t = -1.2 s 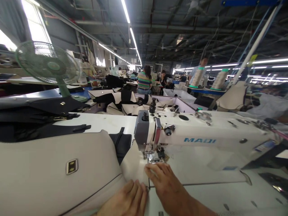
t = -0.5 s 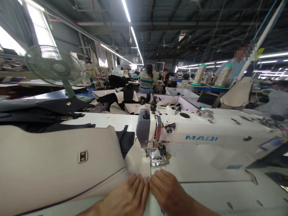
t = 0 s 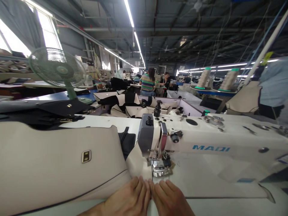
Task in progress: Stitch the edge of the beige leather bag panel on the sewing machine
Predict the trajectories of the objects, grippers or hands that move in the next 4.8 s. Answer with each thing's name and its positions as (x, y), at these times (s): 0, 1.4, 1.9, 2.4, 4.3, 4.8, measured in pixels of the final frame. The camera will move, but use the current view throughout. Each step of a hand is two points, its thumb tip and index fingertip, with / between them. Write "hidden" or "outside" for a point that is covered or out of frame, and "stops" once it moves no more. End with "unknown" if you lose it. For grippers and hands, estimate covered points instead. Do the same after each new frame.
beige leather bag panel: (76, 165) (81, 167) (83, 164) (85, 162) hidden outside
left hand: (143, 194)/(150, 184) (137, 180)/(146, 175) (138, 175)/(142, 176) (137, 174)/(142, 171) unknown
right hand: (158, 190)/(149, 185) (152, 177)/(150, 180) (154, 174)/(151, 178) (159, 173)/(156, 176) (141, 201)/(121, 183) outside

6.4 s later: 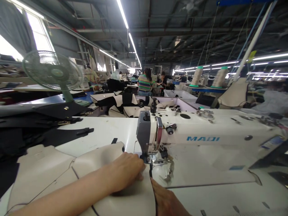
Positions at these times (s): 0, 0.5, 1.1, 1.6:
beige leather bag panel: (86, 177) (94, 170) (95, 167) (94, 166)
left hand: (139, 175)/(141, 173) (141, 174)/(140, 173) (141, 171)/(140, 169) (142, 170)/(140, 167)
right hand: (150, 199)/(139, 189) (151, 196)/(139, 195) (149, 189)/(138, 184) (148, 185)/(138, 181)

